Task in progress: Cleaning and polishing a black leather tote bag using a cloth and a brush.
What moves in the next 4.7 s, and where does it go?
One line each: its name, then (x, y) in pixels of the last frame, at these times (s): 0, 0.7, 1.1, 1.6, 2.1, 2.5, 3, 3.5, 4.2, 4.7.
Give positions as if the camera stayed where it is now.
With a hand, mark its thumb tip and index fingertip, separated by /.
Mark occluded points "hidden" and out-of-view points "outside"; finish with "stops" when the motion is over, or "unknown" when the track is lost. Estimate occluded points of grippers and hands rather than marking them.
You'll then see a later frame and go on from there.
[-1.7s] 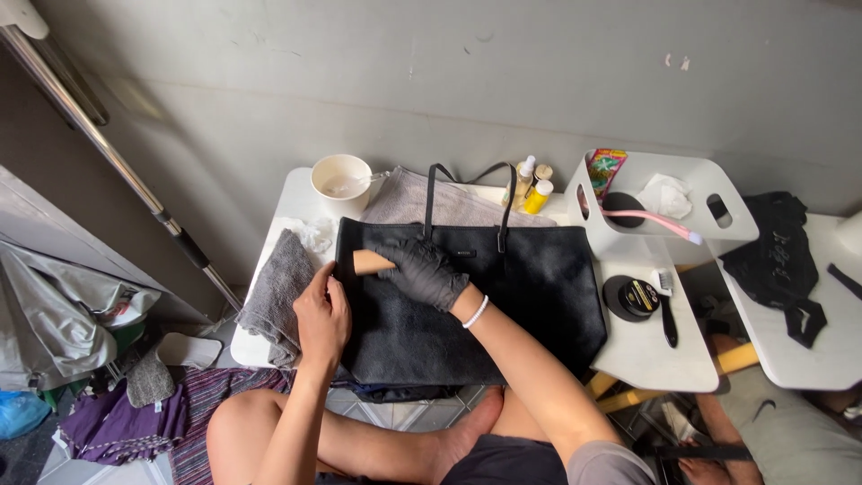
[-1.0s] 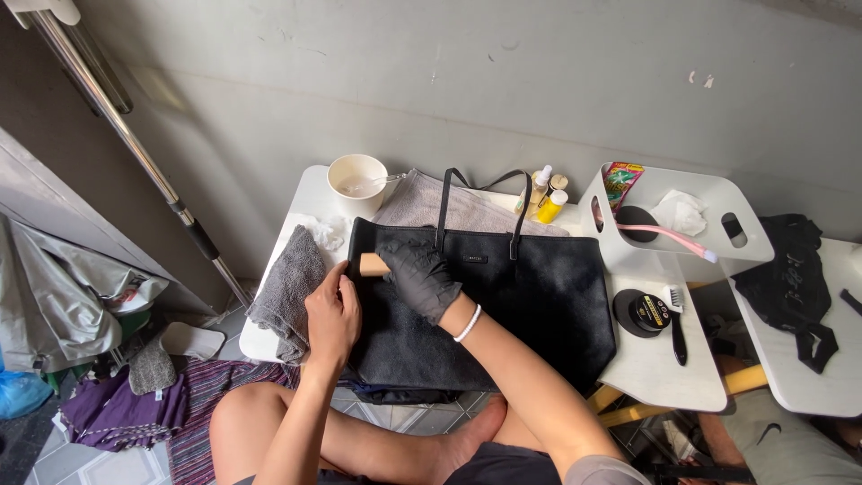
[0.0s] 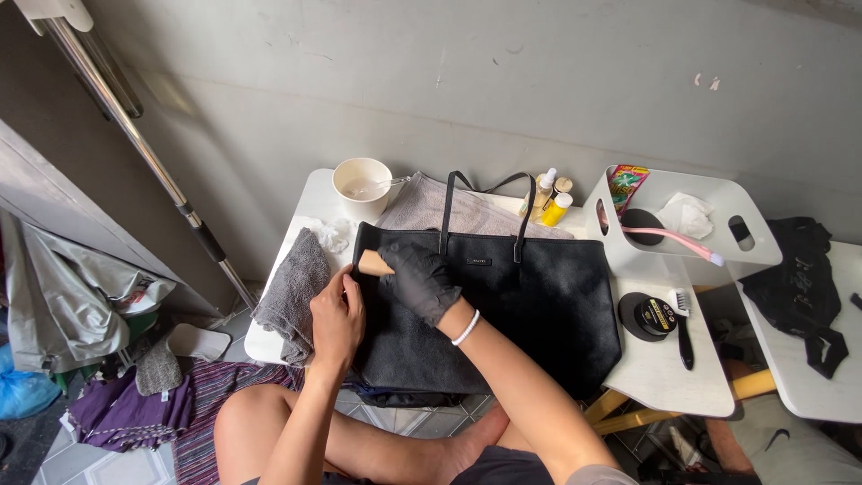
wooden shoe brush: (379, 264) (376, 278) (374, 231) (378, 244) (381, 263) (379, 262) (374, 239) stops
right hand: (382, 254)/(383, 234) (383, 282)/(378, 259) (376, 243)/(376, 217) (381, 249)/(380, 238) (381, 267)/(383, 248) (374, 269)/(378, 246) (376, 245)/(375, 224) (379, 248)/(380, 224) (378, 256)/(379, 235) (377, 255)/(379, 231)

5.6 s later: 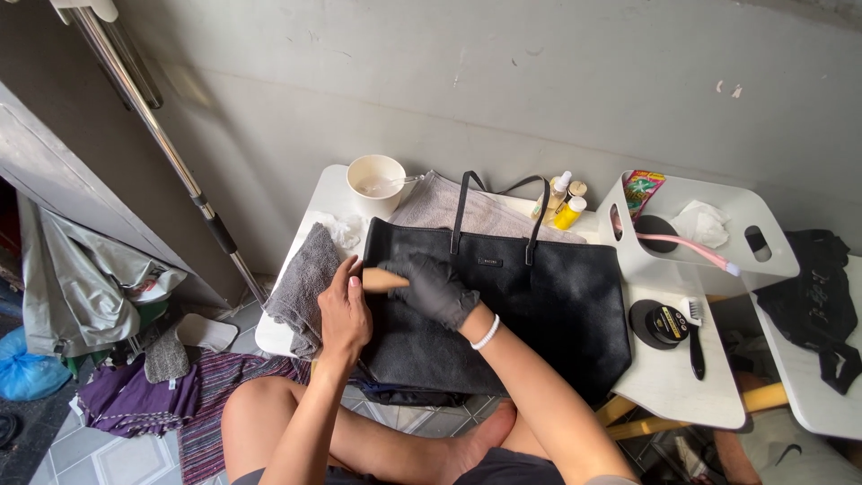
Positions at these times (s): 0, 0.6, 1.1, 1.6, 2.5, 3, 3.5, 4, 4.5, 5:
wooden shoe brush: (385, 280) (398, 309) (403, 296) (410, 258) (421, 290) (431, 280) (443, 354) (471, 293) (490, 257) (505, 315)
right hand: (387, 287)/(380, 268) (398, 321)/(398, 299) (414, 307)/(409, 289) (415, 266)/(413, 249) (425, 296)/(433, 273) (435, 297)/(432, 270) (455, 370)/(442, 338) (469, 310)/(469, 280) (493, 266)/(493, 246) (497, 332)/(510, 297)

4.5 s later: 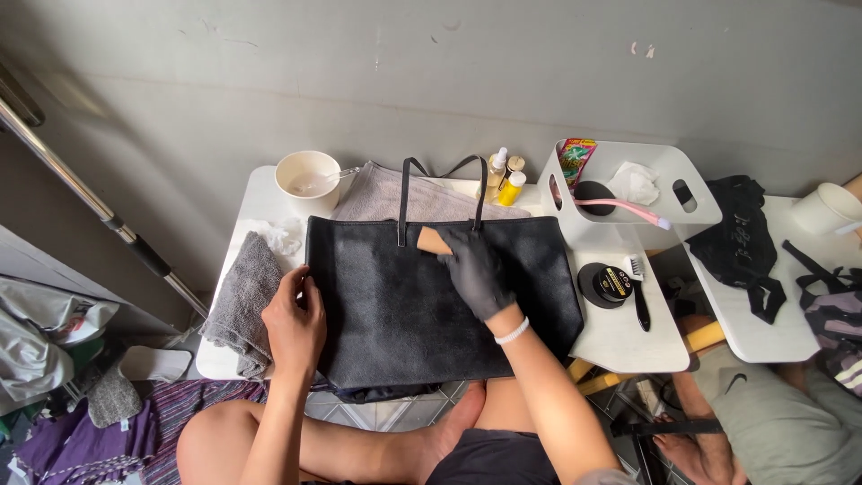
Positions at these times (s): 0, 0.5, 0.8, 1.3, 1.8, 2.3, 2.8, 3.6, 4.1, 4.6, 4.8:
wooden shoe brush: (435, 242) (457, 297) (457, 254) (490, 287) (493, 228) (531, 280) (532, 276) (554, 269) (469, 355) (496, 348) (548, 330)
left hand: (306, 283)/(306, 269) (306, 282)/(308, 269) (313, 282)/(307, 271) (310, 285)/(306, 271) (319, 285)/(310, 270) stops
right hand: (439, 250)/(436, 231) (452, 315)/(460, 279) (459, 271)/(465, 240) (481, 300)/(499, 283) (488, 240)/(505, 222) (525, 291)/(544, 275) (525, 286)/(545, 272) (546, 280)/(568, 261) (461, 369)/(491, 341) (488, 365)/(514, 339) (535, 342)/(567, 325)

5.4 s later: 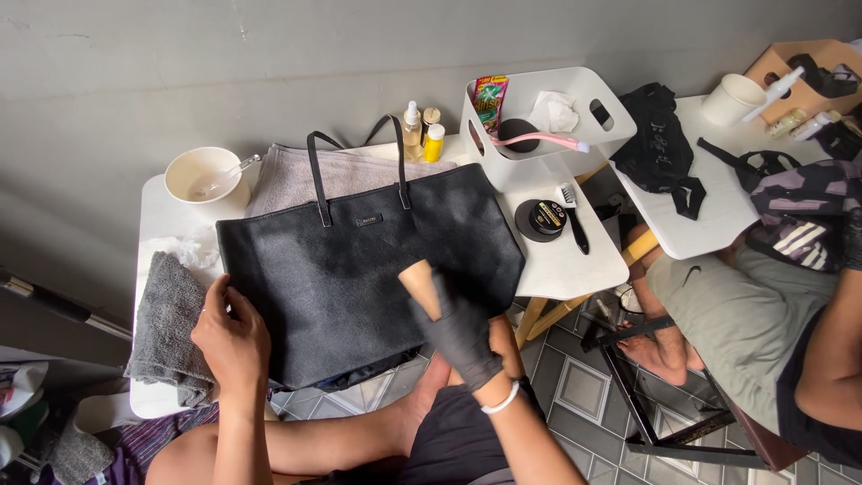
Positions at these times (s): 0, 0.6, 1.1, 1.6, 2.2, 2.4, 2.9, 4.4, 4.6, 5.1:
wooden shoe brush: (423, 290) (380, 313) (362, 295) (416, 318) (312, 315) (275, 368) (254, 360) (248, 296) (238, 255) (253, 325)
left hand: (228, 293)/(227, 277) (249, 298)/(240, 277) (299, 397)/(307, 389) (270, 386)/(288, 380) (252, 388)/(292, 361) (248, 386)/(267, 393) (257, 395)/(284, 370) (290, 390)/(289, 368) (286, 390)/(284, 368) (289, 390)/(292, 372)
right hand: (416, 304)/(435, 272) (379, 326)/(392, 291) (355, 306)/(372, 280) (409, 330)/(432, 297) (314, 327)/(322, 295) (284, 387)/(275, 347) (255, 380)/(253, 337) (261, 309)/(242, 273) (249, 267)/(238, 234) (270, 341)/(247, 302)

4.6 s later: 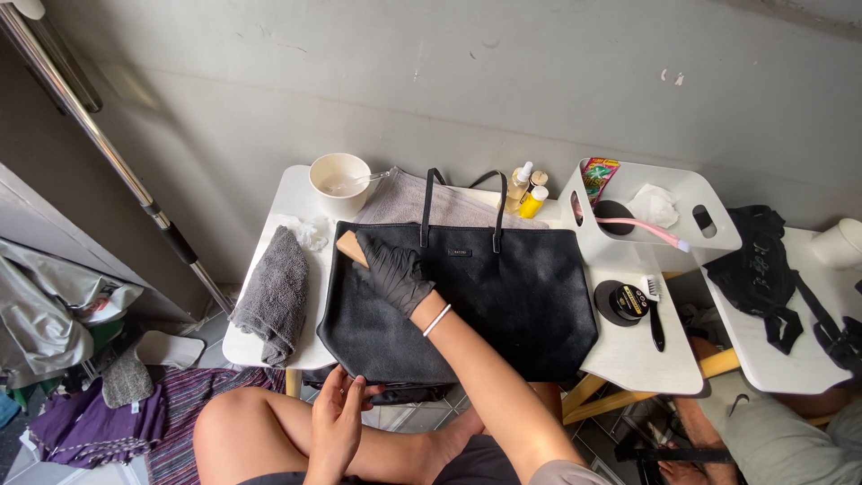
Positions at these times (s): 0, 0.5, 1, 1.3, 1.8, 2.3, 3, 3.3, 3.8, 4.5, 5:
wooden shoe brush: (354, 249) (357, 314) (344, 270) (348, 279) (353, 295) (389, 236) (401, 249) (402, 314) (386, 275) (354, 343) (342, 334)
right hand: (358, 263)/(361, 232) (365, 333)/(359, 292) (350, 286)/(348, 250) (360, 298)/(358, 260) (362, 313)/(363, 272) (390, 256)/(402, 220) (403, 265)/(413, 232) (402, 335)/(409, 287) (392, 291)/(400, 255) (355, 363)/(358, 316) (345, 351)/(352, 311)

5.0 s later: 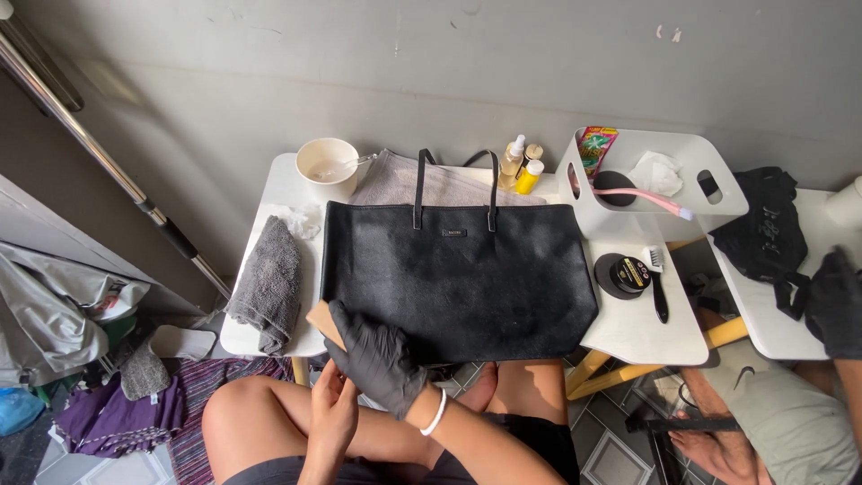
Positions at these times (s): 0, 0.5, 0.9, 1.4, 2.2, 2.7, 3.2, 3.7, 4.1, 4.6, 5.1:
wooden shoe brush: (327, 325) (346, 311) (415, 328) (364, 332) (403, 285) (574, 307) (454, 289) (513, 253) (520, 235) (551, 233) (556, 266)
right hand: (332, 342)/(335, 301) (348, 331)/(359, 284) (416, 347)/(430, 302) (367, 351)/(377, 308) (402, 298)/(419, 267) (566, 314)/(595, 298) (450, 301)/(472, 268) (507, 264)/(528, 243) (514, 246)/(535, 225) (542, 243)/(568, 225) (546, 276)/(579, 247)

